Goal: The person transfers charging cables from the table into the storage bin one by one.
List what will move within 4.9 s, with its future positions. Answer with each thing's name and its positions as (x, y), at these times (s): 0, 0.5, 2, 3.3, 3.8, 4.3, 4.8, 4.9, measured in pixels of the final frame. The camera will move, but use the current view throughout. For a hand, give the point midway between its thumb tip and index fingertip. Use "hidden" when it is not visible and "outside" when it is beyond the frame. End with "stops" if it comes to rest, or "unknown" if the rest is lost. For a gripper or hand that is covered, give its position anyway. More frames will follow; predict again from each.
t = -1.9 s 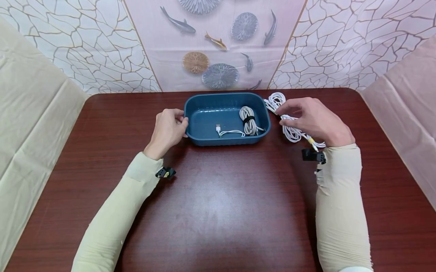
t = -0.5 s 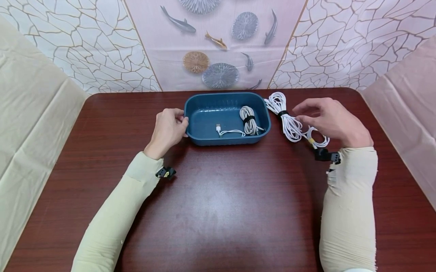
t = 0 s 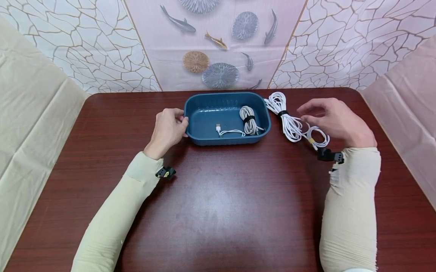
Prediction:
right hand: (304, 117) (307, 117) (314, 120) (316, 127) (315, 128) (314, 131) stops

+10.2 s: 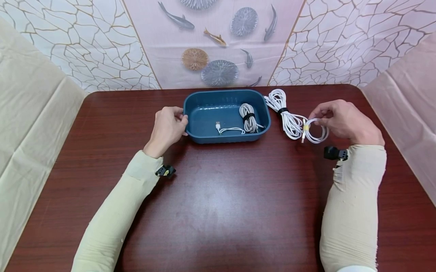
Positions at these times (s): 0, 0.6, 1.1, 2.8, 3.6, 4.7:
small white coiled cable with yellow tie: (315, 131) (313, 130) (310, 129) (299, 121) (292, 117) (281, 112)
right hand: (315, 122) (314, 121) (313, 121) (306, 114) (301, 109) (290, 105)

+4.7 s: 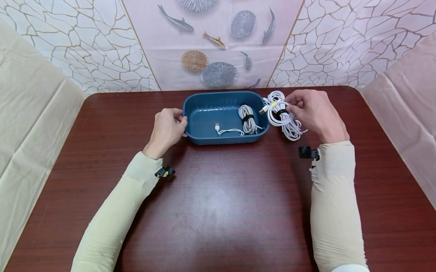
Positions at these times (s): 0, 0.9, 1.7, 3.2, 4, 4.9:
small white coiled cable with yellow tie: (279, 113) (269, 110) (259, 108) (246, 109) (236, 111) (235, 112)
right hand: (289, 106) (281, 102) (271, 101) (259, 101) (250, 104) (248, 106)

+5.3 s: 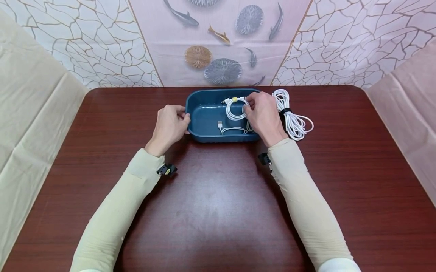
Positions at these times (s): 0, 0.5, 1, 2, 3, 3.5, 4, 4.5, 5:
small white coiled cable with yellow tie: (236, 108) (234, 109) (231, 110) (230, 112) (231, 115) stops
right hand: (249, 103) (246, 103) (243, 105) (242, 106) (243, 109) (244, 111) (240, 112) (232, 118) (235, 121)

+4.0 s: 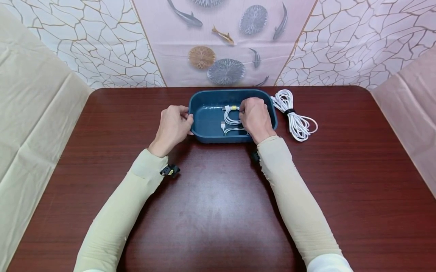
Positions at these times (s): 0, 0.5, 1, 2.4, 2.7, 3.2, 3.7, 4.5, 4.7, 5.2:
right hand: (243, 112) (235, 119) (238, 122) (240, 116) (240, 116) (243, 116) (248, 113) (254, 109) (257, 107) (260, 105)

